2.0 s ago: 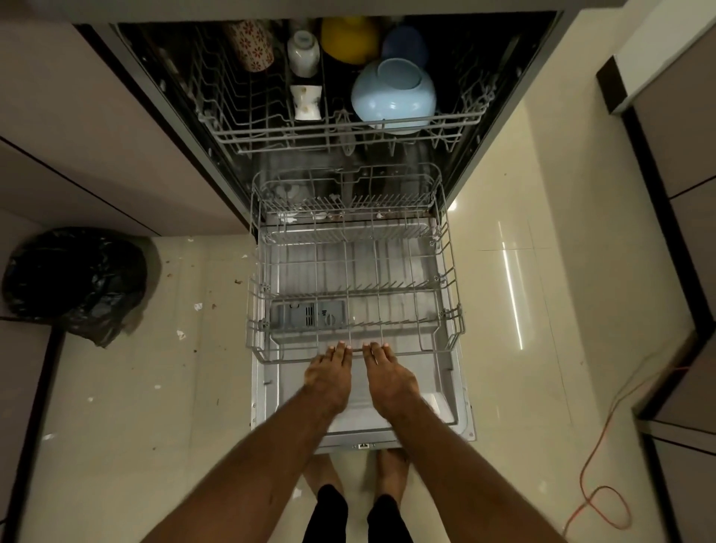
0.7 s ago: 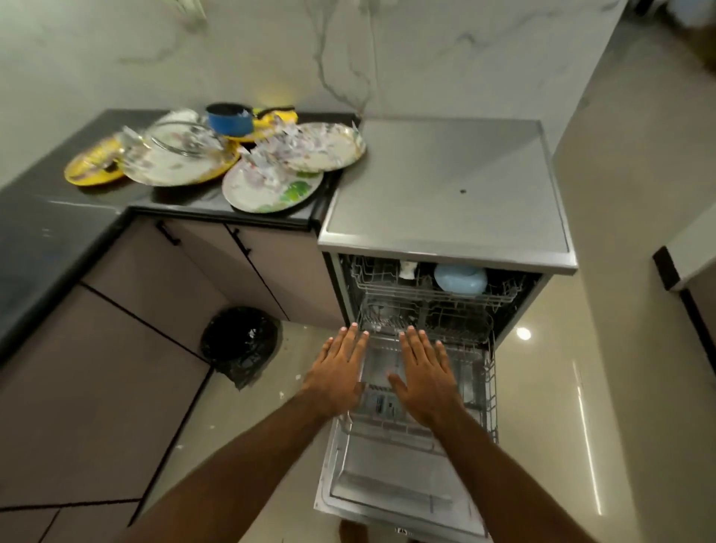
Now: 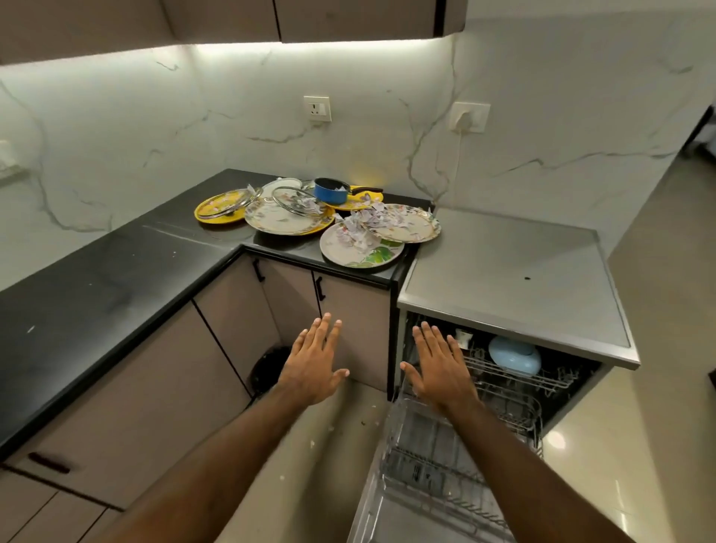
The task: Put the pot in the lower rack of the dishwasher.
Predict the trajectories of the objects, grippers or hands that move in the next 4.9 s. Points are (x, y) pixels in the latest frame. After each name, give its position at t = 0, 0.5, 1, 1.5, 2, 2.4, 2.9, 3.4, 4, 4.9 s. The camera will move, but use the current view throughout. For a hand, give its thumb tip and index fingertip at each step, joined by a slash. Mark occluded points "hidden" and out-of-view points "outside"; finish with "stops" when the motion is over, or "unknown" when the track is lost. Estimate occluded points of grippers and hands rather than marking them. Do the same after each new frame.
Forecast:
left hand: (350, 368)/(336, 318) (276, 345)/(269, 297) (261, 312)/(256, 270) (292, 256)/(290, 226) (319, 229)/(317, 209) (328, 187)/(320, 188) (321, 176)/(315, 193) (325, 186)/(319, 194) (316, 182)/(315, 187) (319, 169)/(324, 178)
right hand: (404, 360)/(421, 325) (309, 337)/(336, 311) (293, 302)/(319, 280) (320, 251)/(340, 236) (335, 246)/(351, 229) (341, 249)/(353, 231) (340, 254)/(352, 237) (339, 251)/(352, 232) (338, 251)/(351, 230) (321, 174)/(330, 168)

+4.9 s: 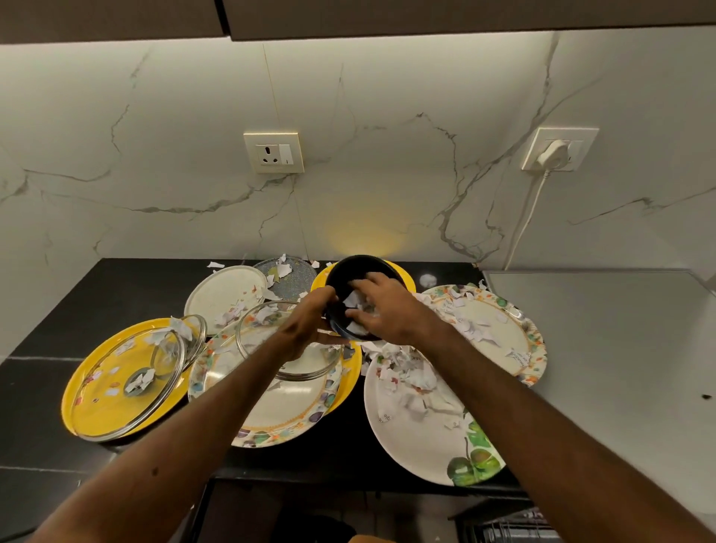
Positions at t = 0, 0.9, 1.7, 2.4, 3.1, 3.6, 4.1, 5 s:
blue saucepan with black handle: (362, 293) (361, 284) (384, 292) (356, 284) (490, 327) (667, 422) outside outside
left hand: (338, 296)/(344, 303) (346, 288)/(337, 287) (366, 297)/(357, 281) (340, 287)/(333, 272) (448, 304)/(458, 309) (697, 406)/(679, 388) outside outside
right hand: (350, 310)/(355, 284) (369, 326)/(373, 328) (367, 341)/(379, 312) (450, 292)/(416, 303) (538, 333)/(533, 318) outside outside outside

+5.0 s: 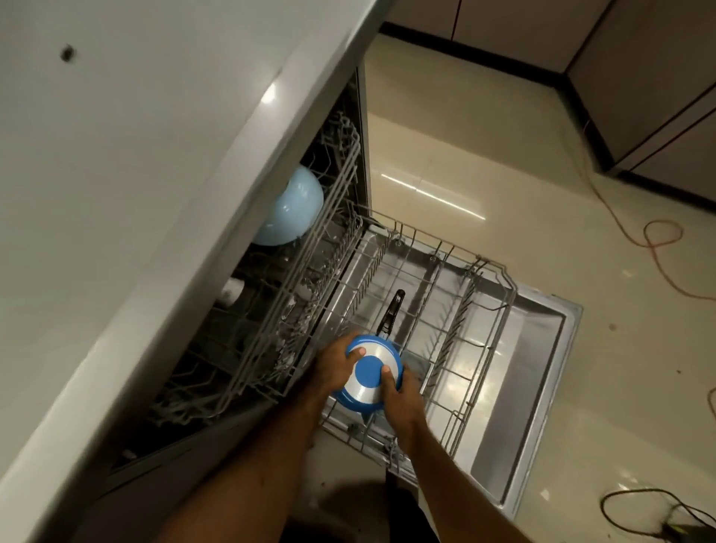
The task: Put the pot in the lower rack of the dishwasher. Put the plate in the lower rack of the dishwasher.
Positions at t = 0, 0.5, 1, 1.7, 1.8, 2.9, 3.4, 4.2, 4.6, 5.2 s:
blue saucepan with black handle: (368, 373) (357, 379) (356, 376) (361, 373) (361, 374) (357, 362) stops
left hand: (360, 347)/(356, 333) (345, 362)/(338, 344) (343, 365)/(331, 346) (351, 389)/(338, 346) (348, 387)/(338, 345) (328, 386)/(319, 315) (115, 446)/(7, 268) unknown
right hand: (382, 362)/(386, 361) (366, 366)/(377, 360) (365, 367)/(375, 365) (365, 378)/(379, 368) (369, 386)/(383, 371) (321, 382)/(349, 313) outside/(25, 208) outside outside outside

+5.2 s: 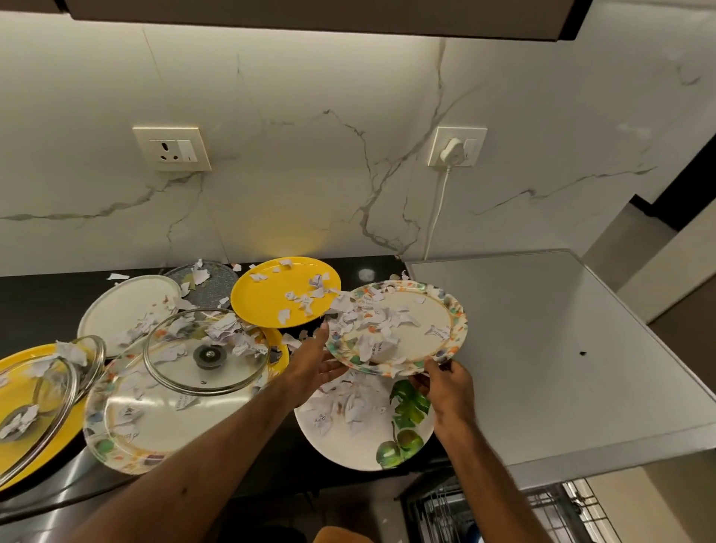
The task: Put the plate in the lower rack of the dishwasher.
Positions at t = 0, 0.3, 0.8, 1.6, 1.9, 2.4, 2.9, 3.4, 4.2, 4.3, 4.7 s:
cream plate with colourful patterned rim: (396, 327) (400, 344) (359, 321) (300, 354) (234, 345) (231, 321) (247, 308) (324, 320) (611, 462) (674, 506) outside
left hand: (328, 327)/(339, 339) (332, 341)/(344, 354) (292, 317)/(313, 321) (199, 327)/(232, 325) (146, 317)/(181, 321) (149, 303)/(181, 305) (167, 301)/(193, 300) (260, 295)/(271, 289) (580, 398)/(587, 392) (634, 431)/(641, 421) outside
right hand: (424, 362)/(426, 359) (429, 382)/(431, 376) (413, 359)/(407, 372) (212, 330)/(225, 300) (244, 302)/(273, 285) (257, 317)/(274, 298) (322, 330)/(341, 314) (404, 320)/(390, 329) outside/(683, 537) outside outside

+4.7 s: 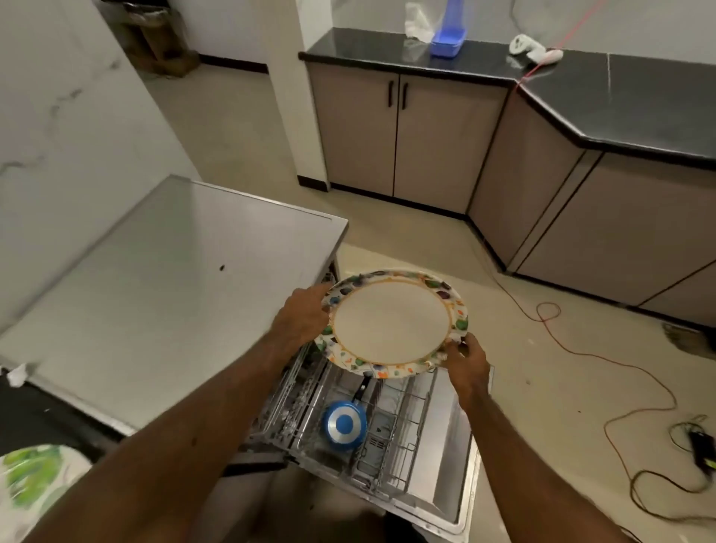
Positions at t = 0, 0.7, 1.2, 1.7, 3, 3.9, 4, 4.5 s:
cream plate with colourful patterned rim: (390, 324) (406, 346) (401, 347) (405, 335) (403, 332) (403, 325) stops
left hand: (327, 310)/(336, 297) (373, 326)/(378, 319) (371, 330)/(372, 316) (377, 320)/(383, 312) (382, 333)/(386, 307) (344, 340)/(343, 292) (322, 344)/(317, 297) (86, 491)/(42, 445)
right hand: (449, 342)/(448, 338) (447, 365)/(441, 349) (437, 364)/(435, 348) (444, 348)/(440, 331) (421, 341)/(433, 324) (339, 333)/(352, 293) (315, 341)/(326, 298) (123, 448)/(120, 402)

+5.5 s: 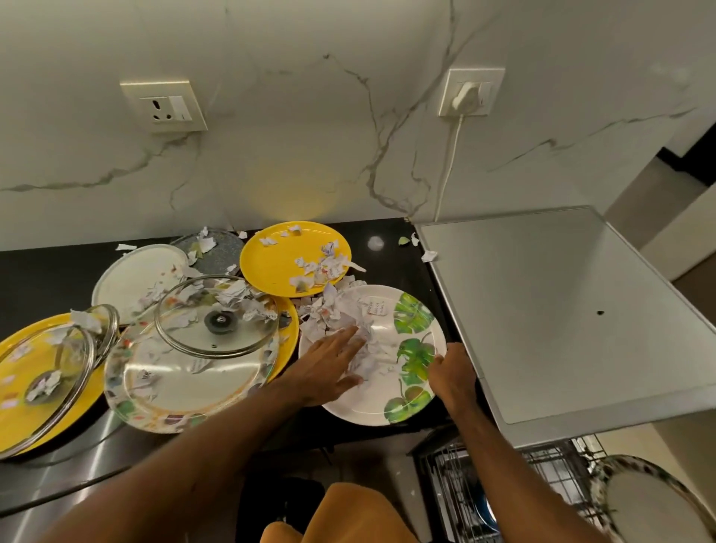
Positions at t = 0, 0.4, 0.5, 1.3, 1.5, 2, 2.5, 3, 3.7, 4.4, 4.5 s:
white plate with green leaf print: (373, 354) (379, 354) (380, 352) (350, 315) (342, 320) (303, 319) (241, 319) (256, 327) (245, 333) (349, 314) (384, 315)
left hand: (362, 374)/(363, 333) (331, 337)/(338, 310) (326, 326)/(329, 300) (261, 298)/(287, 299) (247, 296)/(274, 302) (177, 302)/(220, 305) (111, 325)/(155, 313) (125, 327)/(163, 317) (112, 335)/(149, 322) (285, 285)/(292, 286) (323, 283)/(328, 280)
right hand: (439, 358)/(445, 354) (448, 352)/(449, 352) (452, 352)/(454, 352) (417, 321)/(432, 303) (347, 354)/(334, 339) (218, 334)/(201, 308) (189, 300)/(177, 292) (247, 279)/(249, 252) (273, 274)/(284, 251) (429, 287)/(425, 287) (465, 295)/(461, 293)

